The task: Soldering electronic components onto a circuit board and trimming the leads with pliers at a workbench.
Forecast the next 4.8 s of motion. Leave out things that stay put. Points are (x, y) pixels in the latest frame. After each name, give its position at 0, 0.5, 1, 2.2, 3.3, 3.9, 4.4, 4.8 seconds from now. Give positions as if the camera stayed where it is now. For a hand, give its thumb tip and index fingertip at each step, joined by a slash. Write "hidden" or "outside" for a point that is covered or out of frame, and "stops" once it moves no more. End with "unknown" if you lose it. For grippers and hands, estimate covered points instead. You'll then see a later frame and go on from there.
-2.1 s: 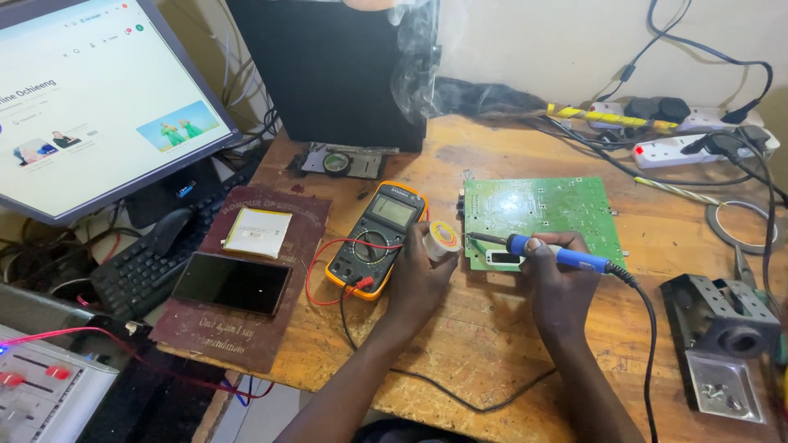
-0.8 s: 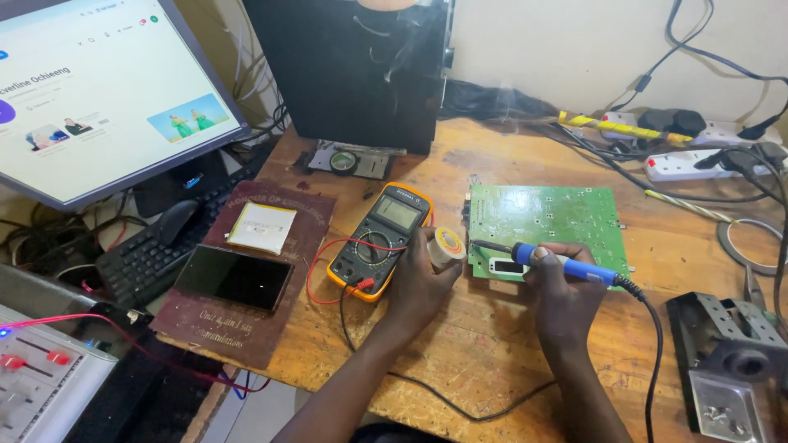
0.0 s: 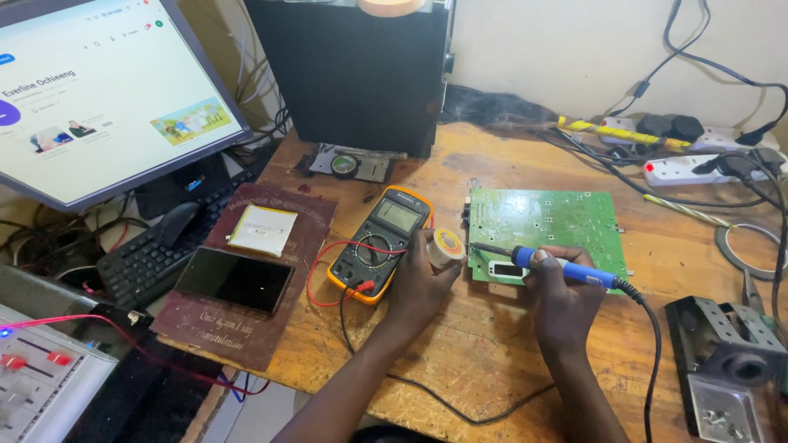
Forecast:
blue soldering iron: (549, 265) (561, 261) (583, 258) (519, 243) (554, 236) (577, 237) (780, 352) outside
solder wire spool: (446, 247) (441, 247) (435, 273) (422, 306) stops
green circuit board: (545, 236) (545, 236) (545, 236) (545, 236) (562, 225) (553, 230) (542, 230) (542, 230)
left hand: (462, 260)/(439, 238) (461, 258)/(438, 236) (452, 286)/(429, 250) (465, 258)/(465, 252) (488, 224)/(494, 234) (489, 262)/(466, 248) (501, 278)/(468, 234) (694, 379)/(689, 344)
right hand: (538, 251)/(538, 252) (556, 250)/(556, 250) (582, 246)/(581, 244) (502, 274)/(500, 244) (531, 264)/(536, 238) (547, 249)/(564, 222) outside outside

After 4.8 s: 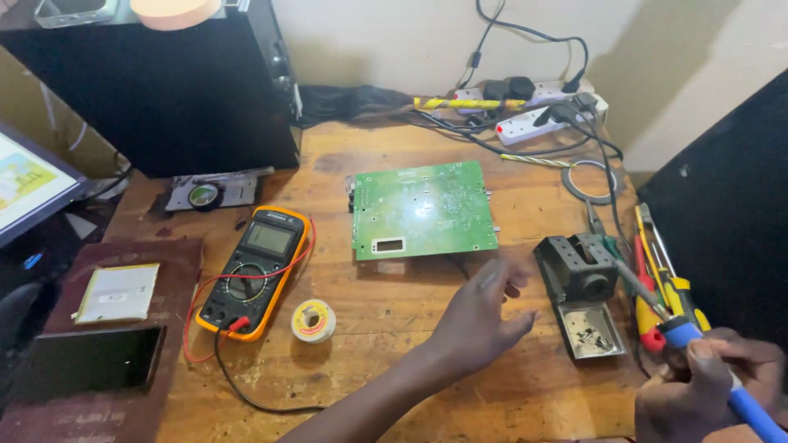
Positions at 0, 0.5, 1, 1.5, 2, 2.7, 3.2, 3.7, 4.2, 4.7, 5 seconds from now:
blue soldering iron: (696, 351) (629, 342) (607, 332) stops
green circuit board: (422, 210) (422, 210) (422, 210) (422, 210) (422, 210) (422, 210) (422, 210) (422, 210) (422, 210) (430, 191) (438, 181)
green-handled pliers: (600, 234) (600, 234) (600, 234) (600, 234) (596, 236) (550, 191) (462, 241) (414, 244) (331, 241) (336, 240) (358, 246)
left hand: (532, 315)/(525, 285) (568, 300)/(556, 297) (563, 303)/(551, 302) (561, 302)/(552, 305) (554, 302)/(547, 302) (511, 259)/(507, 259) (461, 275)/(460, 259) (404, 275)/(406, 258) (320, 259)/(324, 255) (314, 270)/(324, 253) (334, 275)/(351, 260)
right hand: (703, 343)/(704, 349) (617, 326)/(627, 325) (588, 360)/(561, 357) (675, 275)/(656, 265) (610, 252)/(608, 254) (546, 196)/(559, 184) (455, 269)/(462, 236) (407, 270)/(414, 233) (400, 282)/(388, 285) (427, 224)/(421, 226) (438, 220)/(435, 220)

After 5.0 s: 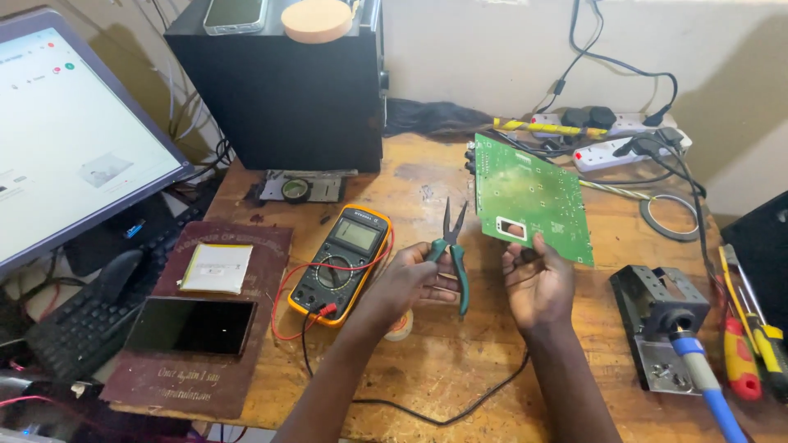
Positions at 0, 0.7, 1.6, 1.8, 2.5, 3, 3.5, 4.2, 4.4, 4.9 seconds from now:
green circuit board: (531, 199) (528, 201) (536, 196) (533, 196) (531, 200) (529, 201) (528, 200) (519, 201) stops
green-handled pliers: (449, 251) (457, 249) (471, 249) (470, 251) (467, 246) (466, 249) (465, 249) (457, 251) stops
left hand: (437, 274)/(452, 263) (451, 273)/(454, 264) (477, 262)/(476, 257) (474, 266)/(476, 259) (473, 253)/(471, 246) (482, 248)/(485, 254) (481, 252)/(481, 257) (472, 239)/(481, 252) (470, 238)/(477, 252) (471, 242)/(473, 250)
right hand: (537, 236)/(532, 236) (532, 240)/(527, 239) (542, 237)/(536, 241) (539, 237)/(531, 237) (533, 239)/(529, 240) (530, 242)/(525, 242) (527, 243)/(522, 245) (517, 245)/(511, 246) (517, 255)/(496, 258) (644, 350)/(630, 341)

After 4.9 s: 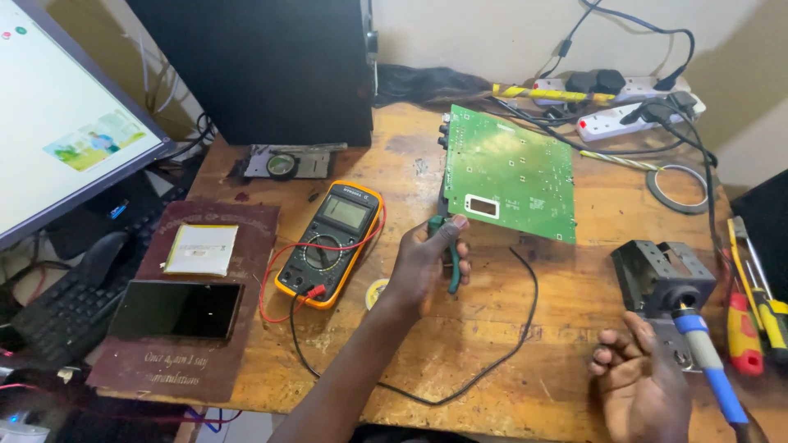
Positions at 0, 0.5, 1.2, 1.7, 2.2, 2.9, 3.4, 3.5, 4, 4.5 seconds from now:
blue soldering iron: (703, 347) (725, 345) (748, 368) (743, 377) (663, 284) (534, 215) stops
right hand: (643, 328)/(629, 319) (720, 334)/(708, 323) (747, 354)/(745, 350) (744, 349)/(702, 358) (687, 275)/(681, 265) (532, 199)/(525, 192) (540, 200)/(529, 193) (541, 201)/(528, 193) (534, 201)/(526, 194) (533, 202)/(526, 196)

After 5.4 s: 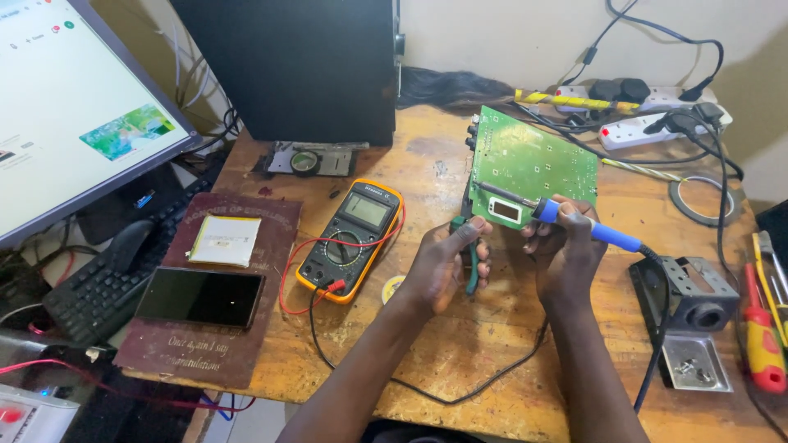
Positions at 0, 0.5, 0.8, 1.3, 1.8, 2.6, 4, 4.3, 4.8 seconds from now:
left hand: (483, 219)/(490, 230) (481, 218)/(489, 229) (479, 219)/(488, 229) (479, 220)/(489, 230) (481, 218)/(491, 230) (479, 218)/(492, 230) (476, 215)/(492, 229) (474, 213)/(489, 227) (468, 210)/(485, 223)

